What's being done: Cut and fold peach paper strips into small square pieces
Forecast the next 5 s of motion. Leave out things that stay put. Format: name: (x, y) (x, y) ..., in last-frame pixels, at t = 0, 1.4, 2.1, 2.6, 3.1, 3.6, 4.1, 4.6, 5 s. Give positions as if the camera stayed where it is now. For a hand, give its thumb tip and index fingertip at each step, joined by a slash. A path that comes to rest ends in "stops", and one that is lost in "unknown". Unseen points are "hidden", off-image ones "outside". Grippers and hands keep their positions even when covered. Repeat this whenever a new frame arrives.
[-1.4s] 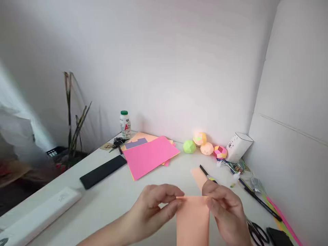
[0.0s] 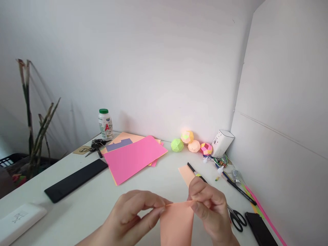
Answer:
left hand: (159, 208)/(165, 211) (164, 204)/(168, 202) (166, 202)/(162, 205) (162, 197)/(158, 209) (164, 199)/(162, 203) (164, 200)/(164, 207) (164, 197)/(159, 209) (162, 198)/(152, 203) (162, 198)/(156, 200)
right hand: (193, 203)/(196, 203) (190, 194)/(190, 200) (192, 193)/(191, 200) (191, 197)/(189, 203) (193, 195)/(191, 202) (192, 197)/(191, 204) (189, 199)/(189, 208) (189, 198)/(190, 208) (189, 197)/(188, 205)

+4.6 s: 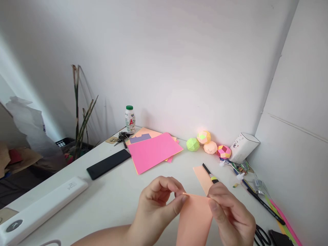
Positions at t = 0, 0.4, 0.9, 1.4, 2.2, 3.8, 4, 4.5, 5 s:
long peach paper strip: (195, 220) (195, 220) (195, 221) (200, 221) (195, 222) (199, 226) (201, 226) (197, 226) (188, 224)
left hand: (184, 194)/(176, 197) (185, 194)/(179, 195) (182, 198)/(183, 204) (186, 198)/(188, 188) (180, 194)/(184, 192) unknown
right hand: (212, 200)/(213, 210) (211, 199)/(211, 207) (211, 200)/(210, 208) (214, 198)/(214, 207) (209, 201)/(212, 210) (211, 218)/(220, 219) (211, 217)/(221, 217) (211, 206)/(213, 216) (198, 206)/(196, 209)

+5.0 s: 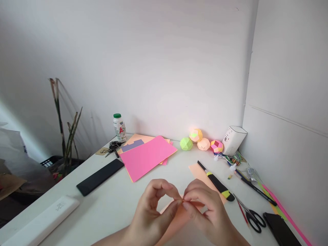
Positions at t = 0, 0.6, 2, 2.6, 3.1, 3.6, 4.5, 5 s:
long peach paper strip: (178, 220) (183, 228) (183, 227) (185, 217) (183, 216) (181, 214) (183, 205) (180, 174)
left hand: (177, 197)/(171, 190) (183, 199)/(185, 208) (179, 196)/(180, 205) (172, 192)/(173, 203) (171, 191)/(172, 201) (170, 188)/(171, 199) (169, 171)/(162, 183) (163, 182)/(162, 183)
right hand: (188, 202)/(186, 205) (189, 203)/(188, 212) (188, 199)/(191, 205) (196, 191)/(198, 202) (196, 186)/(200, 199) (196, 185)/(201, 197) (192, 187)/(189, 183) (215, 178)/(200, 158)

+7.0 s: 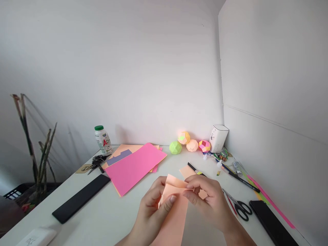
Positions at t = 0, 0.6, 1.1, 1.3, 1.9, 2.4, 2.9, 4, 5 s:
long peach paper strip: (174, 213) (174, 218) (173, 218) (171, 219) (172, 220) (173, 220) (173, 220) (177, 217) (176, 217)
left hand: (174, 194)/(180, 196) (170, 193)/(167, 179) (166, 189)/(177, 191) (167, 190)/(180, 192) (170, 194)/(178, 193) (167, 194)/(174, 192) (166, 194)/(172, 194) (167, 195)/(167, 188) (163, 196)/(168, 189)
right hand: (185, 190)/(188, 194) (182, 192)/(185, 198) (186, 192)/(184, 196) (185, 193)/(183, 197) (186, 192)/(183, 197) (186, 194)/(183, 198) (184, 193)/(186, 191) (186, 186)/(186, 194) (188, 184)/(185, 191)

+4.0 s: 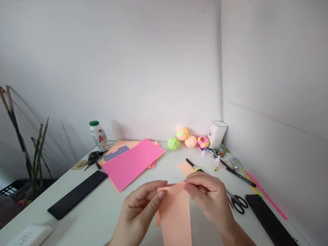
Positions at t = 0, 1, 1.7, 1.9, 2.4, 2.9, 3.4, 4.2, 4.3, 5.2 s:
left hand: (165, 192)/(165, 185) (161, 192)/(166, 186) (162, 194)/(167, 185) (161, 194)/(167, 184) (162, 192)/(170, 183) (161, 192)/(165, 190) (160, 193)/(164, 193) (156, 192)/(164, 195) (154, 192)/(164, 192) (158, 190)/(164, 174)
right hand: (185, 183)/(185, 190) (187, 181)/(183, 188) (184, 182)/(188, 181) (183, 182)/(187, 182) (182, 180)/(186, 185) (183, 182)/(187, 188) (182, 183)/(187, 190) (183, 186)/(188, 193) (183, 186)/(188, 193) (182, 185)/(177, 188)

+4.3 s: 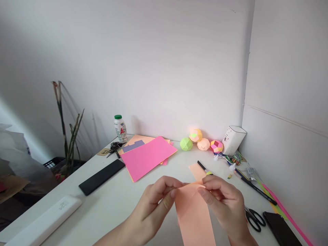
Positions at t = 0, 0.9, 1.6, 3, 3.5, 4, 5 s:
long peach paper strip: (194, 215) (188, 214) stops
left hand: (174, 188)/(182, 191) (177, 187)/(181, 173) (179, 190)/(185, 175) (182, 187)/(184, 188) (181, 184)/(183, 187) stops
right hand: (201, 188)/(206, 196) (200, 187)/(196, 189) (200, 186)/(199, 190) (198, 188)/(199, 180) (198, 186)/(197, 183) (198, 187)/(197, 184) (200, 187)/(199, 186)

